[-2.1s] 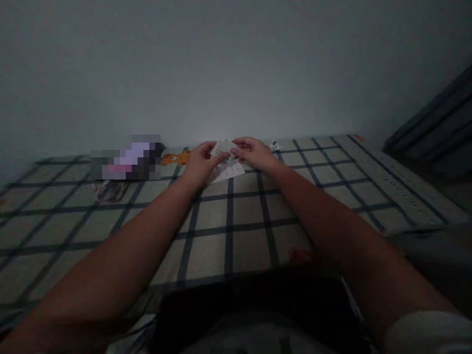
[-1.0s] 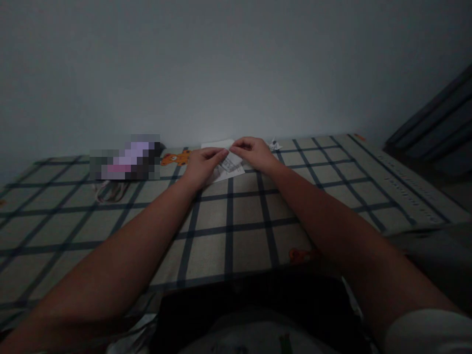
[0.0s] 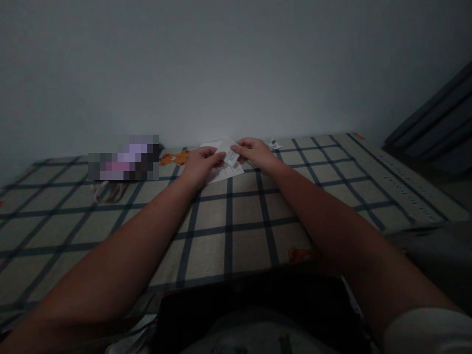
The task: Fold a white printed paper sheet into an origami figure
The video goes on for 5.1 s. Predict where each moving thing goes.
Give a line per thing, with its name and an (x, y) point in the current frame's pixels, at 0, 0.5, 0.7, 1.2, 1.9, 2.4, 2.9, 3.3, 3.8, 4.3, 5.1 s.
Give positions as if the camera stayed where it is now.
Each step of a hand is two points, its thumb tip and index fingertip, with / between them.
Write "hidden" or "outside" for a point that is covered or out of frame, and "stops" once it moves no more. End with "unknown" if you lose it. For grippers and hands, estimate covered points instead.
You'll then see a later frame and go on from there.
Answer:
left hand: (226, 155)/(224, 158) (228, 155)/(226, 158) (228, 156)/(228, 157) (228, 153)/(227, 155) (228, 153)/(227, 154) (222, 146)/(226, 156) (225, 149)/(227, 153) (226, 153)/(226, 154) (227, 155)/(225, 152) (229, 157)/(225, 152) (225, 152)/(225, 149)

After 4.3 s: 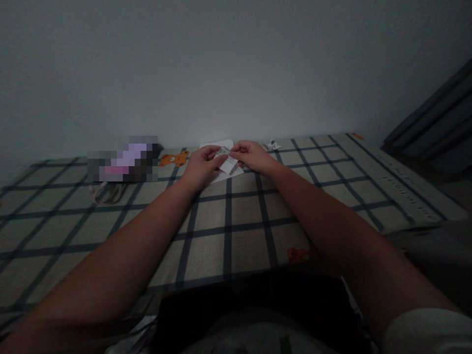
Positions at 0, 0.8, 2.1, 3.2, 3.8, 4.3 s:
folded white printed origami paper: (227, 161) (228, 156) (229, 149) (229, 151) (222, 156) (227, 160)
left hand: (228, 157)/(224, 152) (224, 152)/(224, 149) (224, 158)/(221, 138) (228, 159)/(224, 142) (220, 155)/(217, 148) (229, 161)/(224, 147)
right hand: (231, 155)/(232, 156) (234, 151)/(232, 151) (238, 145)/(236, 138) (237, 146)/(234, 140) (225, 159)/(224, 152) (229, 155)/(227, 155)

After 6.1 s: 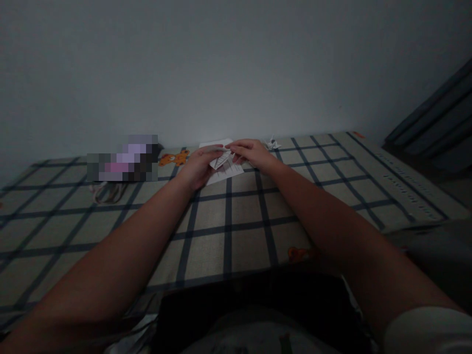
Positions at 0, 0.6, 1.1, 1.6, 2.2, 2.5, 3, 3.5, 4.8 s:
left hand: (225, 155)/(226, 149) (227, 157)/(228, 153) (226, 155)/(228, 154) (227, 153)/(227, 153) (230, 157)/(228, 155) (229, 157)/(227, 158) (228, 161)/(230, 151) stops
right hand: (229, 149)/(225, 150) (229, 154)/(224, 153) (228, 156)/(225, 155) (229, 155)/(225, 156) (228, 158)/(226, 158) (227, 160)/(226, 159) (228, 156)/(229, 155) stops

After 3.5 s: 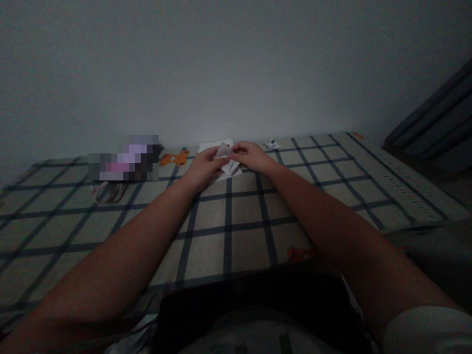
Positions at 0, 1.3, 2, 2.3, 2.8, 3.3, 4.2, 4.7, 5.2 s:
left hand: (230, 161)/(231, 152) (232, 163)/(230, 146) (229, 158)/(230, 157) (226, 152)/(225, 150) (228, 153)/(228, 154) (227, 152)/(224, 160) (222, 147)/(222, 151) (224, 147)/(222, 151) (225, 150)/(223, 153)

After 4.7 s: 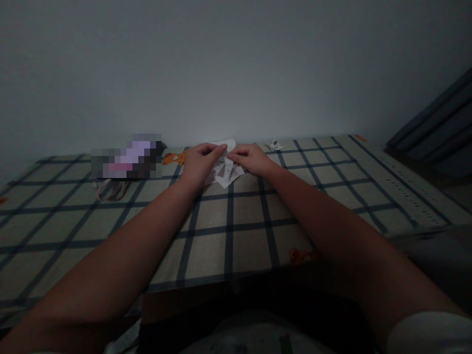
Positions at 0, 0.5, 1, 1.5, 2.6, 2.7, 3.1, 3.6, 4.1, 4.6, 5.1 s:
folded white printed origami paper: (226, 168) (227, 165) (225, 158) (225, 153) (228, 160) (228, 160) (228, 160) (226, 156) (220, 149) stops
left hand: (228, 147)/(225, 151) (228, 150)/(226, 153) (217, 138)/(222, 143) (217, 137)/(227, 145) (234, 162)/(231, 148) (234, 162)/(231, 147) (236, 163)/(233, 149) (233, 160)/(229, 145) (228, 153)/(218, 136) stops
right hand: (228, 156)/(230, 162) (228, 157)/(230, 160) (230, 153)/(231, 156) (231, 150)/(227, 149) (232, 152)/(229, 152) (232, 152)/(230, 151) (232, 151)/(230, 152) (232, 149)/(231, 141) (227, 154)/(230, 161) stops

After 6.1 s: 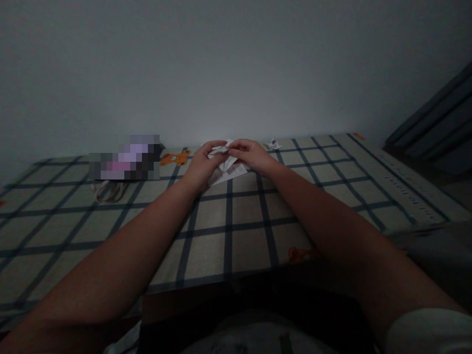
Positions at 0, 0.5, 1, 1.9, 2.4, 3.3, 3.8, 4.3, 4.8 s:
folded white printed origami paper: (222, 155) (226, 161) (228, 163) (230, 164) (229, 163) (230, 150) (232, 152) stops
left hand: (227, 156)/(227, 144) (231, 157)/(230, 156) (234, 161)/(231, 162) (236, 166)/(233, 166) (234, 163)/(231, 165) (222, 145)/(226, 146) (226, 147)/(229, 149) (229, 151)/(232, 147) (224, 149)/(229, 149)
right hand: (229, 153)/(227, 150) (227, 154)/(227, 155) (228, 153)/(230, 155) (228, 145)/(232, 150) (228, 148)/(231, 151) (232, 144)/(236, 148) (229, 147)/(233, 150) (228, 149)/(230, 151) (227, 152)/(229, 148)

